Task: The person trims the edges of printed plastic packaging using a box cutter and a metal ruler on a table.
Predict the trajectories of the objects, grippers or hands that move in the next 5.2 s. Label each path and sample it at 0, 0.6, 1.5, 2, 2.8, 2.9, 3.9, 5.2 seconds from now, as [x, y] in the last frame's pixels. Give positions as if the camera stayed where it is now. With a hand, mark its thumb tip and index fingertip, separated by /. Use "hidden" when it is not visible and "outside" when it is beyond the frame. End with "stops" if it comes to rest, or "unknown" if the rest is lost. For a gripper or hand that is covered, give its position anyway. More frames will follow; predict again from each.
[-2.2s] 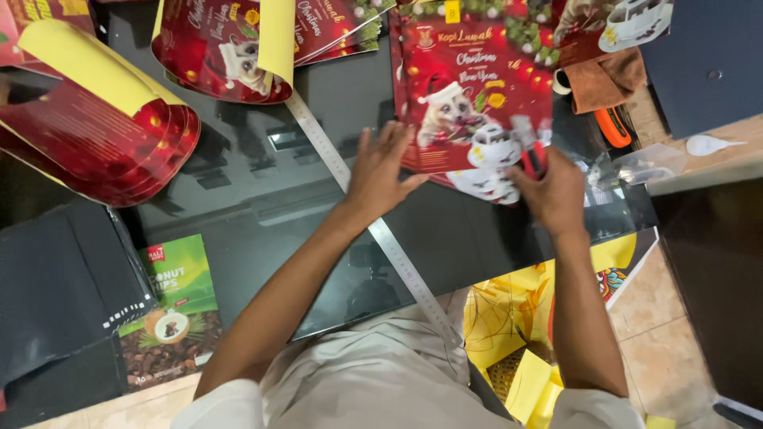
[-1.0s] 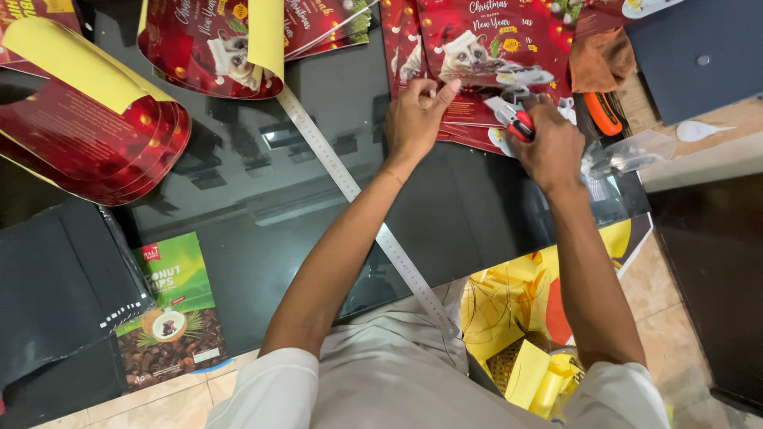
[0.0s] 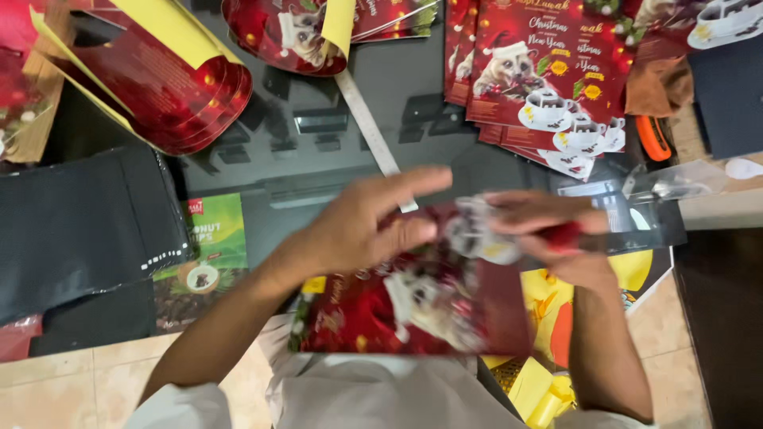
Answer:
red box cutter: [558, 234] [480, 303] [476, 299] [476, 288] [394, 174] [396, 180] [471, 308] [567, 143]
metal ruler: [399, 191] [405, 213] [401, 209] [400, 208] [404, 213] [405, 215] [408, 220] [417, 189]
red Christmas coffee pouch: [411, 286] [307, 257] [318, 210] [314, 210] [311, 213] [313, 214] [313, 226] [564, 64]
left hand: [429, 225]/[444, 176] [356, 248]/[346, 202] [410, 223]/[384, 159] [410, 221]/[383, 158] [402, 222]/[384, 165] [402, 221]/[385, 167] [409, 286]/[390, 213] [324, 130]/[297, 81]
right hand: [527, 237]/[519, 230] [452, 301]/[450, 272] [446, 295]/[442, 271] [451, 294]/[447, 272] [396, 195]/[388, 146] [394, 219]/[392, 151] [455, 323]/[461, 302] [553, 148]/[566, 133]

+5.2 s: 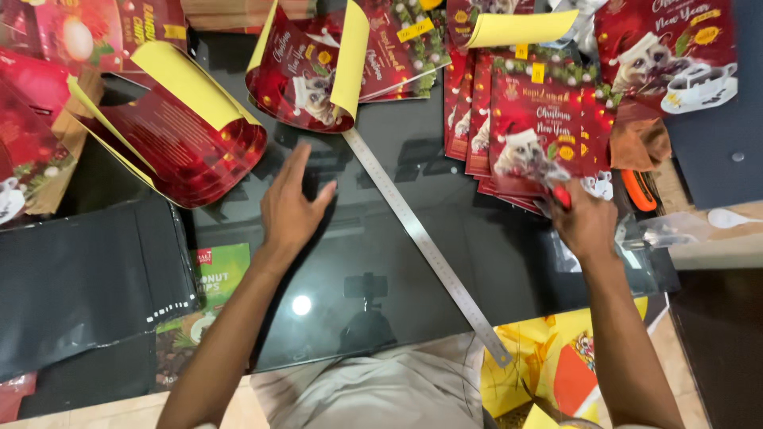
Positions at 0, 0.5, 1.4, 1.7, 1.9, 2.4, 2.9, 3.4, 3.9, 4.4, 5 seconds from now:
red box cutter: [557, 193] [531, 148] [525, 144] [461, 172] [457, 157] outside [565, 14] [458, 121] [481, 23] outside [572, 174]
red Christmas coffee pouch: [551, 125] [529, 122] stops
red Christmas coffee pouch: [387, 50] [387, 50] [387, 50] [387, 50] [387, 50] [387, 50] [387, 50] [387, 50] [387, 50] [387, 50] [346, 73]
curled red sheet with yellow backing: [308, 74] [320, 83] [377, 252] [368, 262] [343, 241] outside [477, 13] outside stops
curled red sheet with yellow backing: hidden hidden [401, 246] [382, 261] [357, 239] [347, 133] [345, 142] [360, 164] [405, 80] [488, 12] outside
left hand: [331, 184]/[307, 141] [362, 142]/[361, 126] [361, 271]/[362, 281] [343, 275]/[333, 282] [311, 255]/[298, 256] [295, 178]/[280, 152] [326, 184]/[296, 150] [305, 173]/[305, 153] [326, 74]/[324, 86] [278, 118]/[284, 87] [278, 137]/[280, 127]
right hand: [544, 197]/[556, 184] [493, 146]/[507, 155] [482, 172]/[502, 152] [439, 209]/[457, 184] [434, 191]/[441, 165] outside [531, 30]/[545, 37] [431, 144]/[446, 130] [456, 63]/[471, 51] [541, 9]/[544, 11] [559, 188]/[549, 187]

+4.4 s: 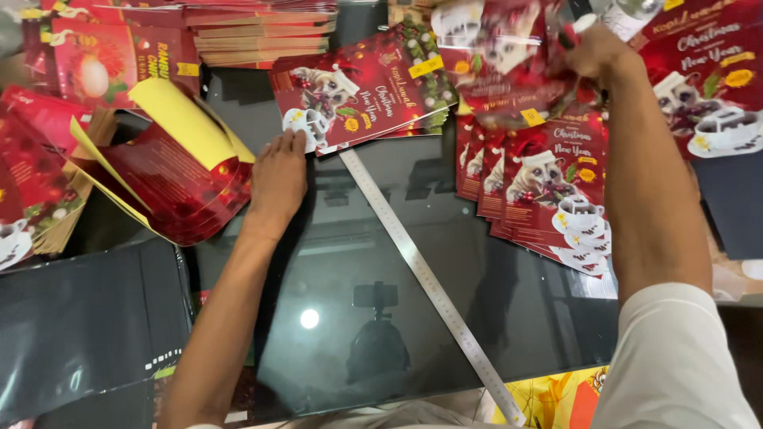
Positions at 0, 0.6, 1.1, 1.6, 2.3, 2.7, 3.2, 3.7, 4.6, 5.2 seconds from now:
red box cutter: [570, 31] [597, 235] [523, 395] [533, 404] [492, 399] [485, 404] [486, 403] [485, 404] [456, 274] [379, 217]
metal ruler: [430, 284] [430, 284] [429, 297] [432, 308] [410, 297] [404, 297] stops
red Christmas coffee pouch: [361, 89] [358, 136] [329, 332] [321, 362] [362, 292] [354, 308] [353, 303] [351, 302] [346, 296] [344, 294]
curled red sheet with yellow backing: [507, 60] [492, 55] hidden hidden hidden hidden hidden hidden hidden hidden
left hand: [292, 162]/[299, 132] [290, 191]/[292, 182] [323, 420]/[326, 415] [357, 352]/[350, 298] [401, 265]/[383, 213] [402, 277]/[376, 213] [404, 291]/[369, 208] [405, 300]/[368, 207] [408, 303]/[369, 209] [396, 287]/[373, 209]
right hand: [562, 56]/[566, 59] [582, 247]/[571, 246] [501, 407]/[499, 398] [502, 411]/[492, 384] [464, 405]/[466, 385] [461, 409]/[464, 371] [461, 410]/[464, 372] [459, 412]/[464, 372] [456, 293]/[451, 262] [394, 246]/[382, 211]

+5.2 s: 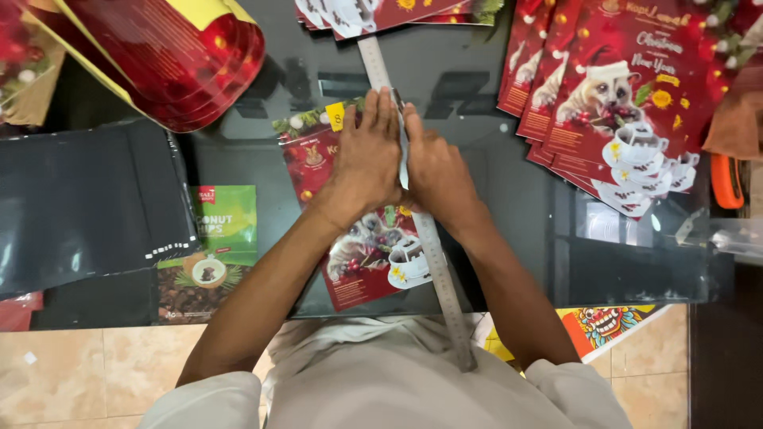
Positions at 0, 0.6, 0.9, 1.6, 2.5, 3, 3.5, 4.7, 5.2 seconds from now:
red box cutter: [403, 119] [490, 352] [561, 344] [477, 317] [474, 317] [470, 314] [448, 184] [473, 323] [521, 283]
metal ruler: [420, 209] [421, 213] [418, 214] [414, 223] [415, 208] [414, 209] [412, 206] [417, 229] [456, 239]
red Christmas coffee pouch: [355, 203] [355, 207] [357, 210] [316, 228] [320, 221] [317, 220] [315, 220] [309, 237] [312, 231]
left hand: [412, 203]/[396, 109] [423, 204]/[409, 138] [478, 377]/[489, 386] [386, 227]/[395, 162] [427, 237]/[406, 156] [427, 235]/[406, 157] [423, 235]/[404, 159] [391, 319]/[389, 234] [231, 239]/[181, 174]
right hand: [416, 157]/[407, 112] [486, 364]/[495, 332] [530, 344]/[535, 343] [455, 326]/[461, 310] [449, 328]/[458, 306] [450, 323]/[459, 312] [444, 212]/[447, 163] [460, 335]/[462, 317] [494, 306]/[504, 280]

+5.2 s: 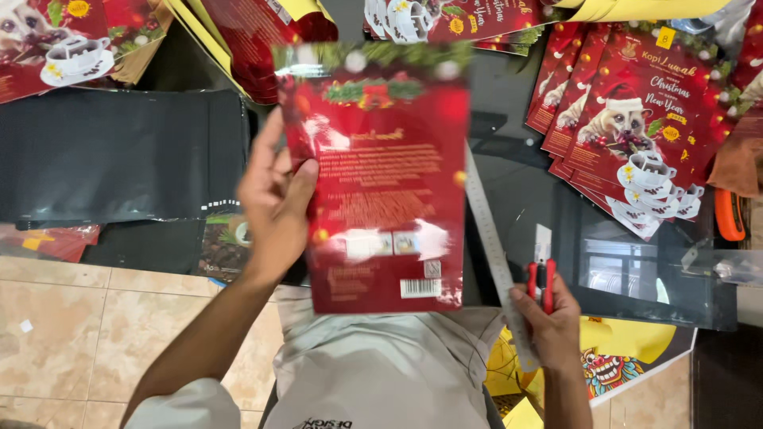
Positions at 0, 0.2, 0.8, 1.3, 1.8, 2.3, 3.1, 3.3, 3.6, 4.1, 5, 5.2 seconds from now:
red box cutter: [541, 276] [526, 287] [495, 302] [490, 302] [488, 302] [490, 303] [465, 119] [453, 127] [464, 222] [614, 365] [543, 298] [540, 301]
metal ruler: [486, 226] [470, 212] [452, 215] [447, 203] [448, 205] [448, 203] [451, 205] [448, 209] [446, 205] [451, 212] [477, 206] [483, 229]
red Christmas coffee pouch: [379, 179] [393, 201] [399, 186] [400, 183] [400, 183] [398, 182] [399, 184] [395, 189] [393, 189] [395, 183] [452, 253] [684, 147]
left hand: [317, 171]/[283, 115] [340, 170]/[325, 123] [451, 173]/[449, 118] [453, 169]/[443, 107] [451, 199]/[442, 107] [451, 200]/[441, 108] [451, 202]/[442, 113] [442, 196]/[442, 115] [447, 199]/[441, 124] [476, 277]/[507, 231] [378, 266]/[413, 238] [602, 91]/[616, 33]
right hand: [514, 295]/[525, 274] [499, 302]/[509, 282] [471, 310]/[484, 299] [466, 310]/[482, 295] [465, 310]/[481, 294] [465, 310]/[481, 297] [464, 142]/[467, 102] [454, 155]/[455, 115] [462, 254]/[469, 217] [581, 361]/[597, 352] [523, 312]/[526, 301] [520, 312]/[523, 304]

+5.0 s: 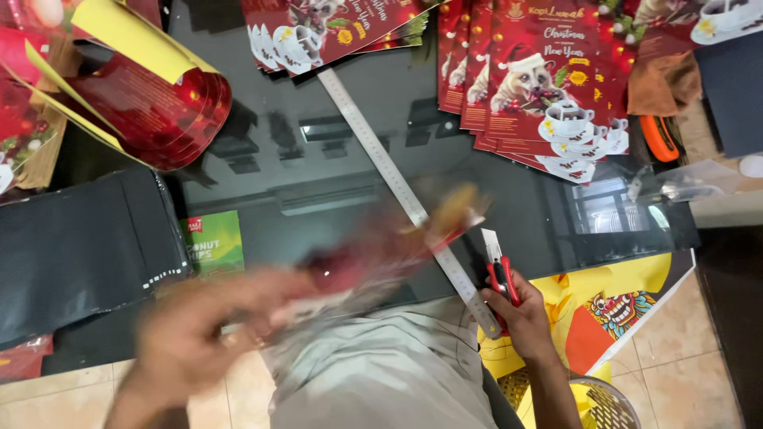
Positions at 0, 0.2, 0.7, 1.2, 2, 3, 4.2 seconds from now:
red box cutter: [500, 272] [499, 275] [494, 277] [498, 271] [456, 288] [457, 289] [458, 262]
metal ruler: [409, 203] [422, 223] [416, 211] [406, 206] [379, 208] stops
red Christmas coffee pouch: [370, 265] [537, 105] [535, 97] stops
red Christmas coffee pouch: [346, 24] [346, 24] [348, 21] [351, 223] [322, 214] stops
left hand: [284, 304]/[306, 269] [434, 78]/[430, 19] [369, 58]/[368, 7] [376, 289]/[388, 265] [360, 196]/[346, 146] [381, 219]/[340, 133] [382, 217]/[340, 132]
right hand: [484, 291]/[486, 279] [482, 292]/[484, 282] [481, 294]/[482, 277] [476, 292]/[479, 262] [439, 308]/[446, 283] [436, 309]/[447, 285] [442, 279]/[448, 258]

